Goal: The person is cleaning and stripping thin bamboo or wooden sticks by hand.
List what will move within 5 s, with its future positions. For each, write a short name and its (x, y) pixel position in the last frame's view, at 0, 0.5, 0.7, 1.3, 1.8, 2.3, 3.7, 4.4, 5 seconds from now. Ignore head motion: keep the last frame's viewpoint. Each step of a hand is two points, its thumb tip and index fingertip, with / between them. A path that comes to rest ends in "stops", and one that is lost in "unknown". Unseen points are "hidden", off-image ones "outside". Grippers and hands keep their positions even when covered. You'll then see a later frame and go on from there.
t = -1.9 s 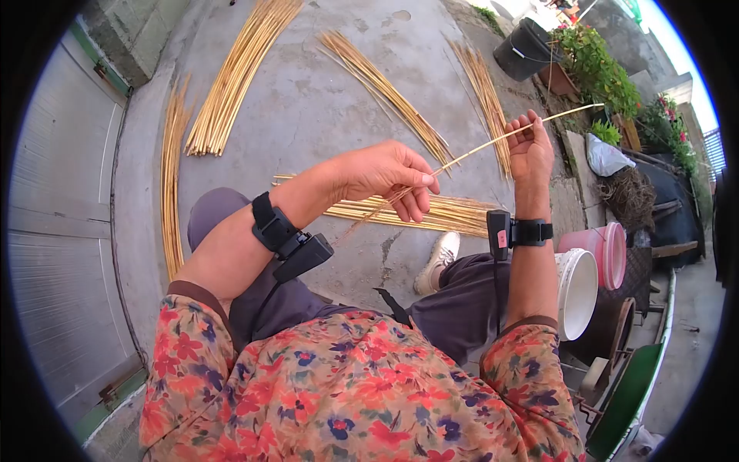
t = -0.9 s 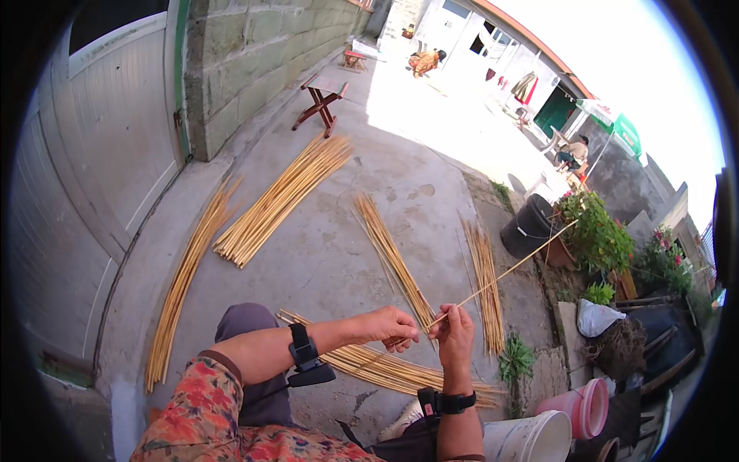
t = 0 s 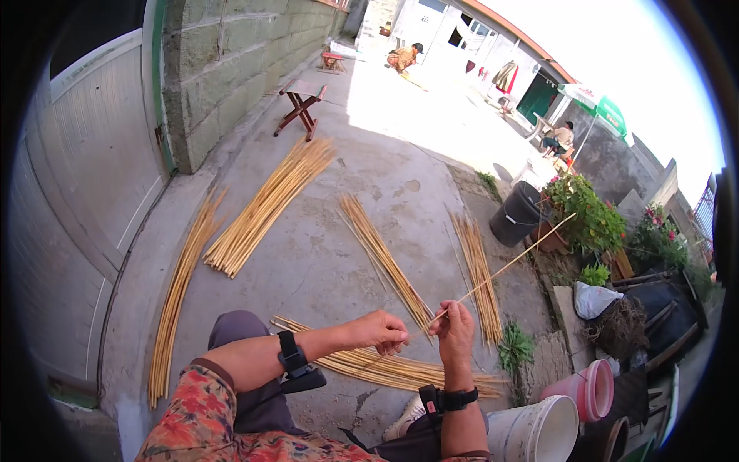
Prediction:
thin pale-yellow stalk with a frayed tip: (485, 282) (493, 285) (494, 287) (494, 286) (494, 288) (494, 287) (471, 302) (475, 285) (478, 281)
left hand: (408, 335)/(405, 346) (408, 337)/(403, 346) (407, 333)/(404, 342) (405, 327)/(407, 334) (404, 324)/(404, 331) (402, 324)/(404, 329) (401, 334)/(404, 340) (404, 344)/(401, 350) (394, 339)/(394, 344)

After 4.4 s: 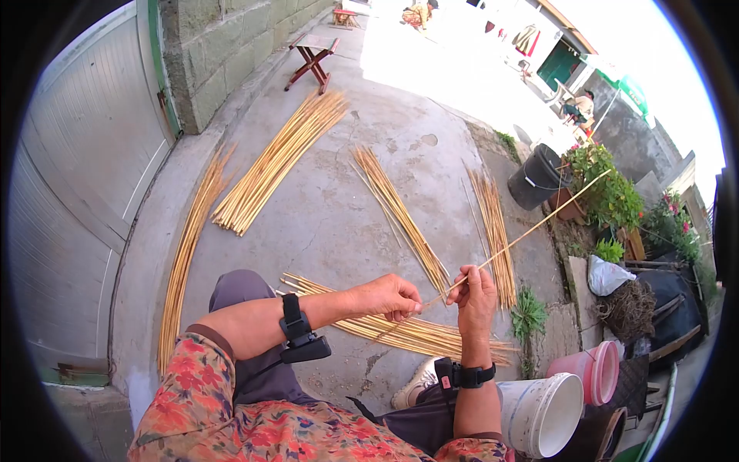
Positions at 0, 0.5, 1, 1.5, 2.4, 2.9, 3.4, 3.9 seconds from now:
thin pale-yellow stalk with a frayed tip: (499, 254) (502, 250) (507, 251) (509, 251) (510, 253) (515, 259) (492, 271) (482, 272)
left hand: (420, 313)/(417, 320) (411, 307)/(410, 313) stops

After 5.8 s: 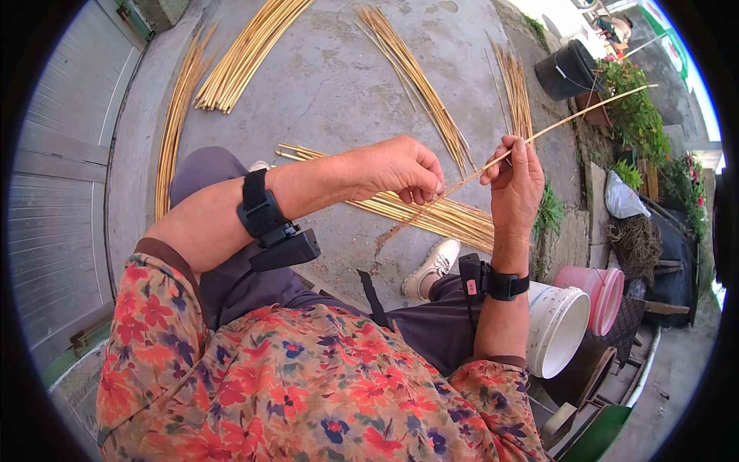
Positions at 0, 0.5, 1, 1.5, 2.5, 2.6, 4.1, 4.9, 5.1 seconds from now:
thin pale-yellow stalk with a frayed tip: (530, 140) (535, 141) (535, 142) (536, 141) (535, 143) (527, 138) (511, 126) (516, 133) (516, 132)
left hand: (443, 188)/(439, 193) (432, 185)/(438, 189) (438, 184)/(441, 189) (434, 188)/(437, 193) (416, 179)/(416, 185) (421, 181)/(422, 186) (425, 174)/(419, 187) (422, 188)/(421, 191) (423, 186)/(425, 191)

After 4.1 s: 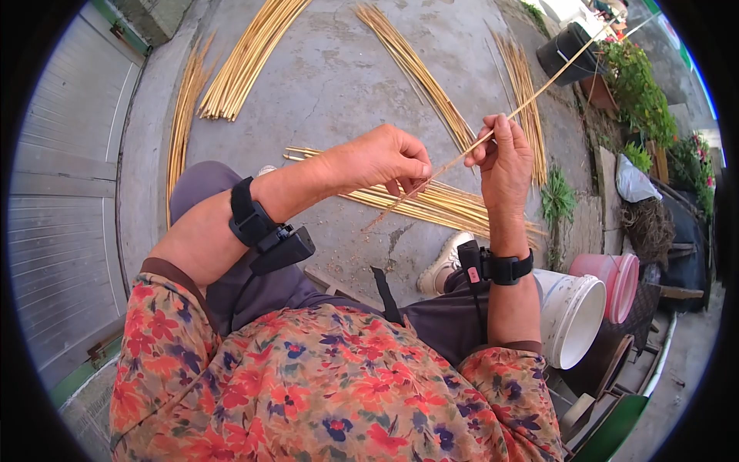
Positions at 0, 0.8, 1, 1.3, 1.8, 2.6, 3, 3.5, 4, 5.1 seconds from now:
thin pale-yellow stalk with a frayed tip: (514, 114) (520, 121) (520, 121) (519, 120) (518, 120) (538, 129) (486, 115) (455, 96) (450, 38) (464, 29)
left hand: (431, 168)/(425, 182) (428, 183)/(428, 186) (430, 181)/(431, 186) (432, 187)/(432, 192) (431, 185)/(430, 195) (420, 181)/(406, 188) (465, 159)/(458, 182) (459, 118)/(456, 135) (445, 112)/(439, 124) (451, 100)/(452, 113)

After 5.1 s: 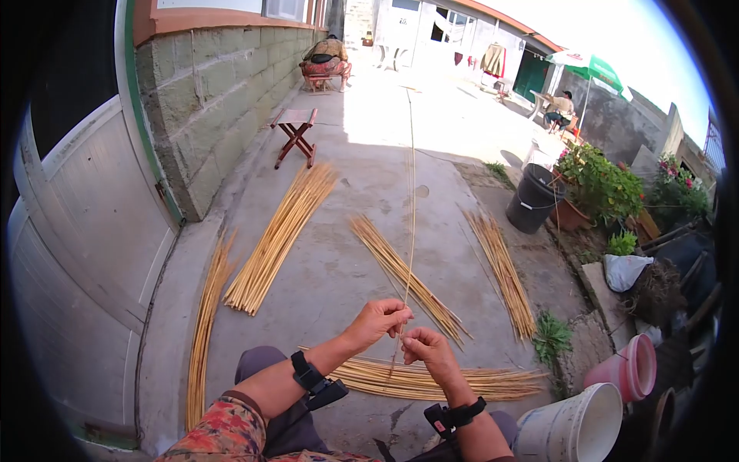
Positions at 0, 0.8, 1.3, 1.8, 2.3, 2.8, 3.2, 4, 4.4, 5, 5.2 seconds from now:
thin pale-yellow stalk with a frayed tip: (411, 254) (397, 272) (395, 278) (403, 284) (402, 287) (387, 281) (399, 287) stops
left hand: (407, 312)/(410, 320) (404, 299)/(407, 307) (402, 298)/(404, 305) (408, 305)/(409, 311) (405, 308)/(407, 314) (394, 297)/(399, 304) (406, 306)/(409, 312) (407, 310)/(408, 316) (403, 315)/(406, 315) stops
right hand: (407, 340)/(404, 341) (422, 328)/(418, 331) (423, 328)/(421, 325) (415, 332)/(407, 333) (413, 335)/(408, 339) (408, 349)/(404, 346) (417, 332)/(406, 330) (411, 334)/(406, 335) (417, 330)/(412, 332) (426, 328)/(426, 320) (423, 331)/(421, 323)

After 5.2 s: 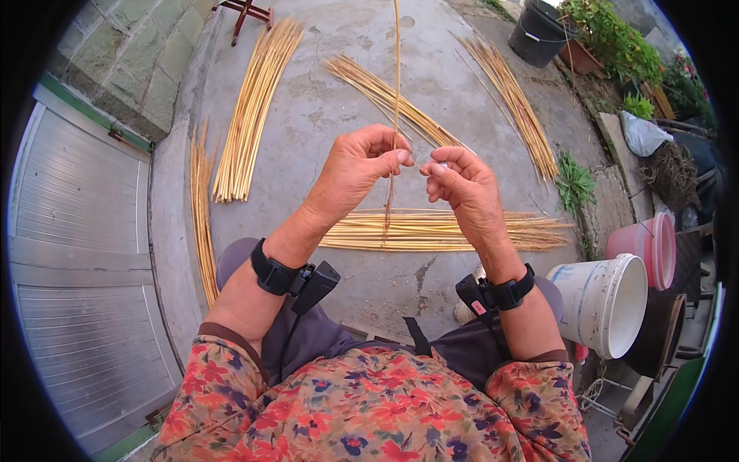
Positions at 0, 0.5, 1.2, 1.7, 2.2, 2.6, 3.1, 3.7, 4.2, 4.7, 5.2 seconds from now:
thin pale-yellow stalk with a frayed tip: (396, 115) (405, 116) (360, 110) (368, 109) (374, 110) (343, 102) (430, 151) (483, 147) (471, 147) (478, 147) (482, 151)
left hand: (405, 154)/(409, 152) (406, 159)/(410, 155) (380, 128)/(381, 128) (387, 127)/(388, 127) (385, 125)/(388, 125) (363, 115)/(365, 118) (429, 193)/(425, 198) (419, 229)/(425, 234) (422, 224)/(424, 232) (415, 224)/(418, 231) (407, 224)/(407, 229)
right hand: (437, 167)/(433, 156) (426, 177)/(423, 166) (415, 190)/(408, 187) (416, 194)/(410, 183) (409, 201)/(406, 195) (409, 214)/(406, 208) (434, 160)/(421, 162) (485, 153)/(473, 155) (477, 149)/(464, 153) (482, 152)/(467, 153) (482, 157)/(468, 156)

